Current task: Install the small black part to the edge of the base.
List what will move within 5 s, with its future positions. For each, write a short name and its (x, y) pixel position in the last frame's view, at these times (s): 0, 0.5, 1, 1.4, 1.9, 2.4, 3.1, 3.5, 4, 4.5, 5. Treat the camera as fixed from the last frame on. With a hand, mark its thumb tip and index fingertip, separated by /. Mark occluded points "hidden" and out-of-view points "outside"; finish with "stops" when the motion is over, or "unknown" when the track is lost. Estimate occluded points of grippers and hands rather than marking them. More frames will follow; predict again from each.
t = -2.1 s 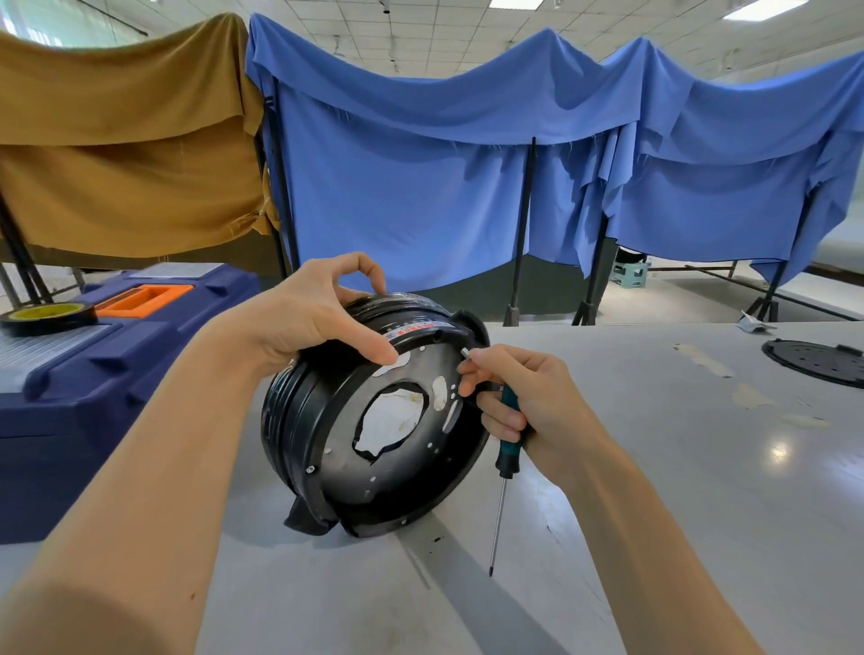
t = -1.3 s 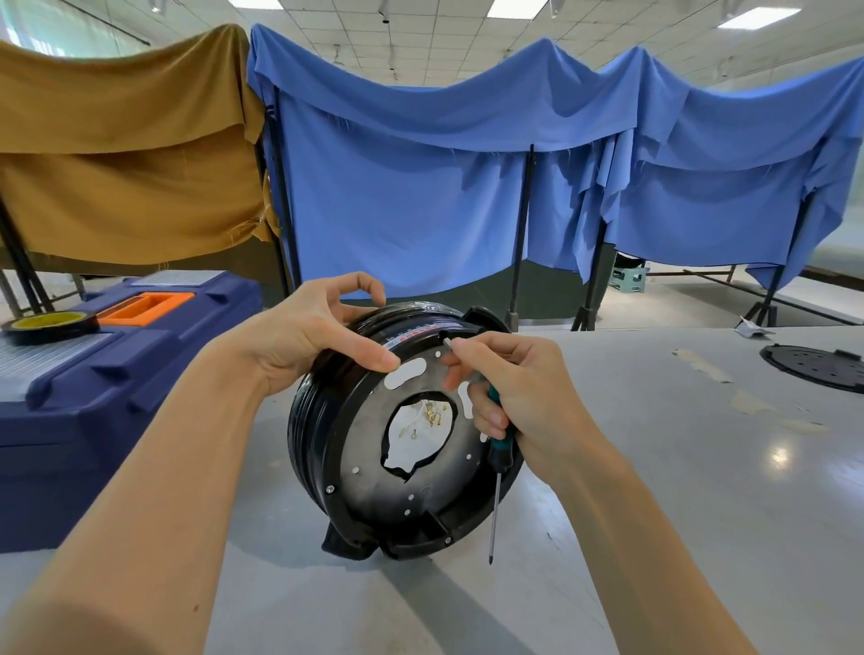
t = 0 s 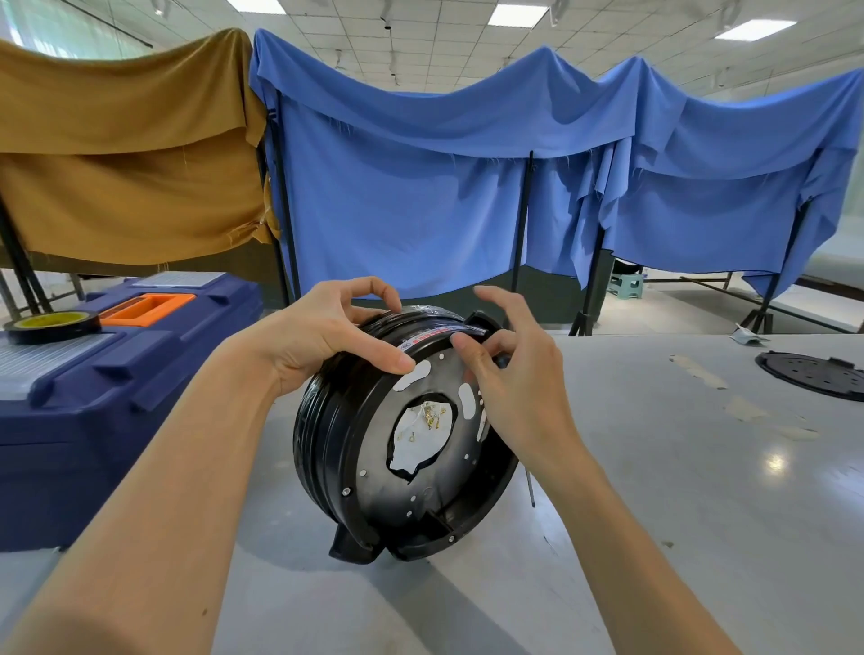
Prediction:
round black appliance base: (405, 435) (410, 435) (411, 435) (397, 429) (378, 437) (369, 487) (382, 507) (384, 514) (390, 524) (388, 526) (389, 570)
teal-handled screwdriver: (527, 474) (534, 462) (540, 462) (563, 444) (590, 423) (636, 491) (625, 506) (617, 510) (606, 514) (605, 517) (583, 473)
left hand: (405, 370)/(406, 315) (421, 373)/(421, 315) (431, 378)/(430, 318) (429, 392)/(435, 325) (443, 439)/(457, 360) (457, 530)/(507, 407) (542, 556)/(518, 425) (462, 513)/(496, 474) (481, 560)/(501, 508) (484, 561)/(499, 508) (524, 555)/(492, 498)
right hand: (456, 333)/(468, 300) (469, 334)/(463, 328) (474, 340)/(470, 332) (481, 345)/(486, 358) (478, 399)/(481, 381) (485, 486)/(505, 418) (492, 517)/(489, 465) (496, 529)/(482, 483) (511, 538)/(487, 527) (509, 528)/(502, 530) (526, 431)/(531, 400)

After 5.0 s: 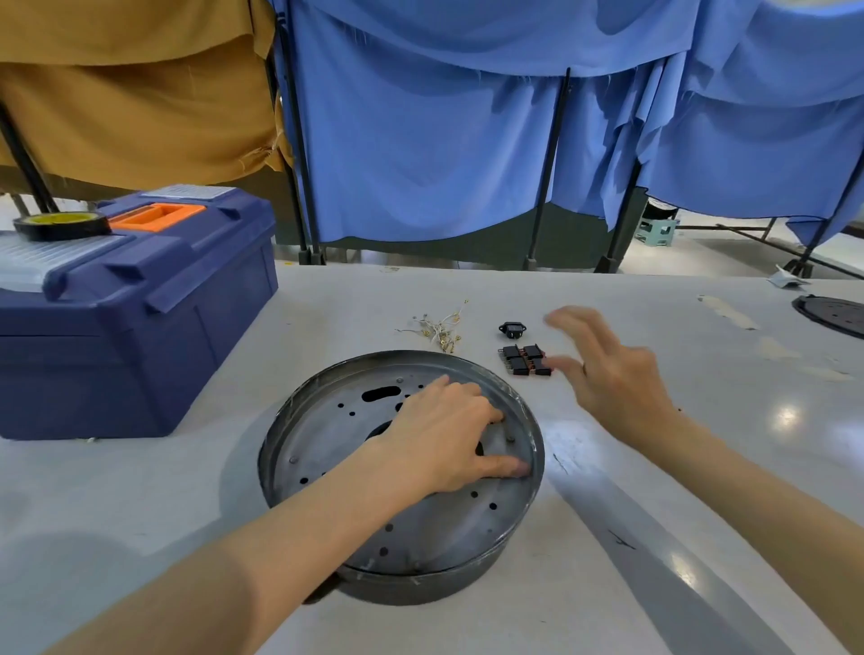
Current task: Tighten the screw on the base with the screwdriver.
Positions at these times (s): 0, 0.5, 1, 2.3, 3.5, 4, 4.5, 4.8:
teal-handled screwdriver: (602, 389) (584, 340) (562, 359) (535, 343) (540, 346) stops
right hand: (544, 351)/(553, 318) (662, 206)/(611, 286) (609, 241)/(575, 312) (523, 312)/(513, 271) (519, 307)/(524, 285) (530, 318)/(518, 276) (522, 336)/(508, 267) (516, 315)/(522, 286)

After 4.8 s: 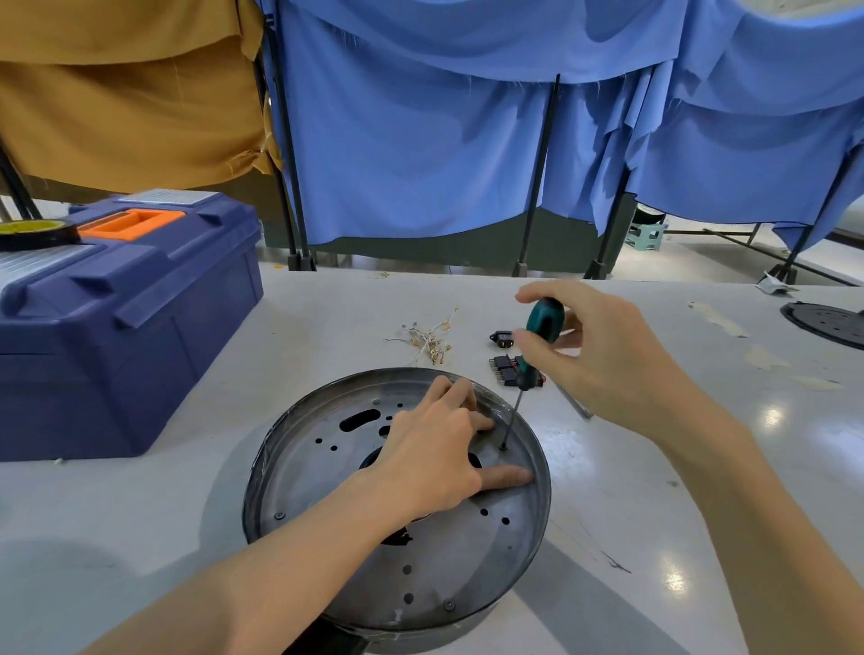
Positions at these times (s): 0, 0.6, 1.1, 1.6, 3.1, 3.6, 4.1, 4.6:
right hand: (508, 329)/(514, 299) (517, 333)/(506, 271) (503, 339)/(501, 276) (491, 339)/(502, 301) (505, 330)/(537, 324) (497, 326)/(516, 306) (508, 319)/(514, 308) (500, 330)/(514, 307)

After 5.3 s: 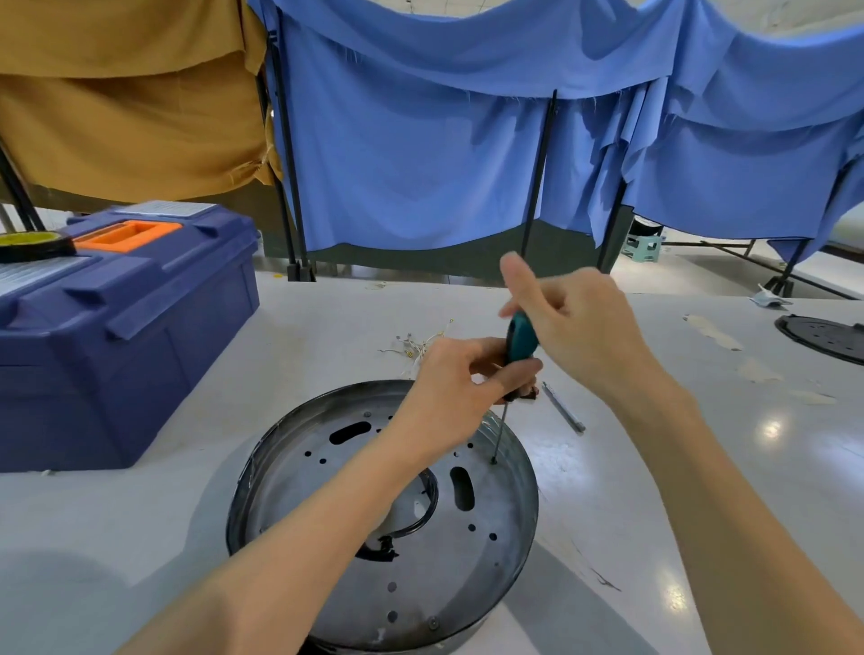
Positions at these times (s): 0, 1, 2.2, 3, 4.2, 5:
teal-handled screwdriver: (516, 358) (507, 378) (511, 383) (516, 373) (508, 378) (506, 387)
left hand: (532, 364)/(535, 360) (518, 392)/(528, 376) (512, 400)/(527, 379) (510, 398)/(530, 396) stops
right hand: (516, 253)/(502, 323) (509, 283)/(516, 320) (540, 285)/(517, 331) (507, 269)/(512, 340) (499, 267)/(506, 337) (464, 279)/(518, 336)

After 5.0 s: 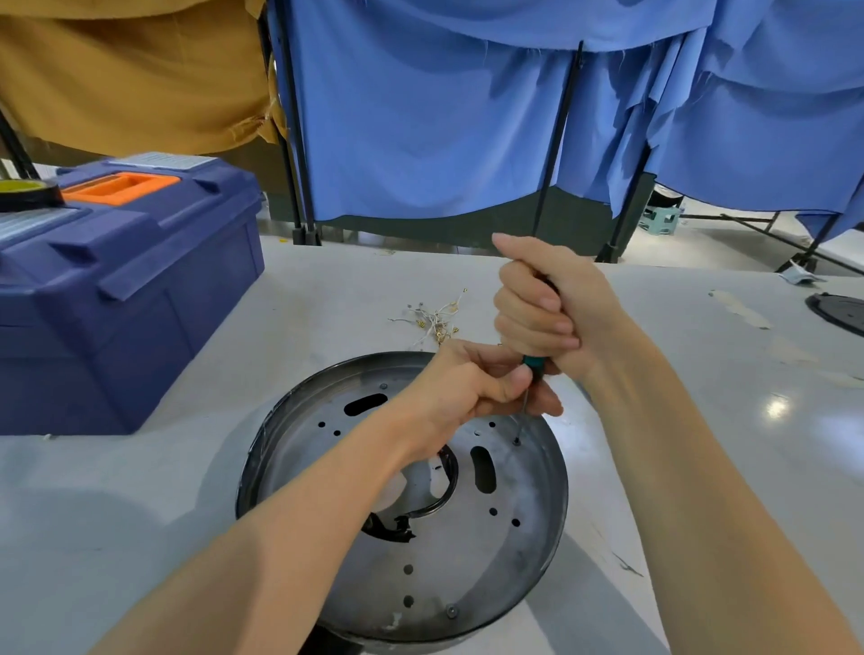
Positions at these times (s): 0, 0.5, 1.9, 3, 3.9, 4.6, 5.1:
left hand: (536, 377)/(560, 372) (542, 380)/(567, 381) (524, 371)/(544, 370) (538, 380)/(560, 383) (524, 370)/(546, 361) (549, 382)/(563, 365) (529, 370)/(551, 363)
right hand: (492, 242)/(552, 307) (533, 225)/(578, 312) (507, 238)/(547, 301) (499, 240)/(562, 310) (551, 236)/(533, 299) (589, 239)/(566, 297) (528, 237)/(544, 295)

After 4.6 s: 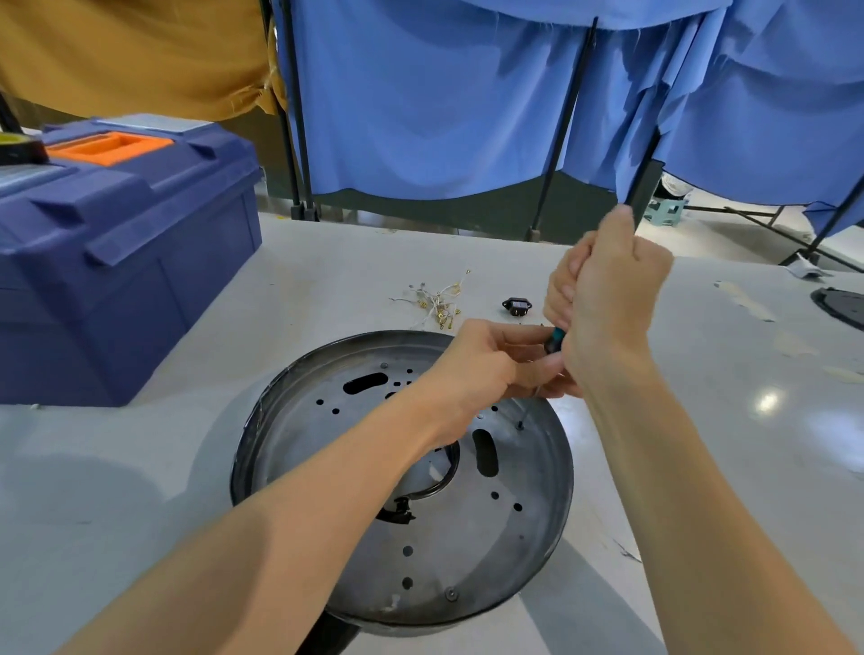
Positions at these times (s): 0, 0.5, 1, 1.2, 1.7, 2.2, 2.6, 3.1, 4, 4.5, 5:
teal-handled screwdriver: (555, 340) (543, 338) (542, 343) (556, 340) (537, 342) (542, 338) (543, 342) (545, 347) (557, 339) (536, 389) (541, 346)
left hand: (556, 366)/(571, 349) (537, 353)/(559, 346) (537, 354)/(563, 357) (558, 363)/(575, 345) (532, 355)/(551, 350) (534, 353)/(556, 358) (525, 370)/(556, 355) (537, 355)/(555, 347) (548, 358)/(571, 359) (549, 368)/(570, 348) (539, 353)/(557, 347)
right hand: (606, 217)/(581, 277) (541, 214)/(557, 274) (511, 211)/(568, 281) (608, 210)/(574, 280) (520, 209)/(552, 278) (498, 212)/(565, 281) (576, 211)/(522, 289) (561, 203)/(568, 282) (569, 220)/(561, 284) (603, 223)/(556, 285) (555, 220)/(562, 282)

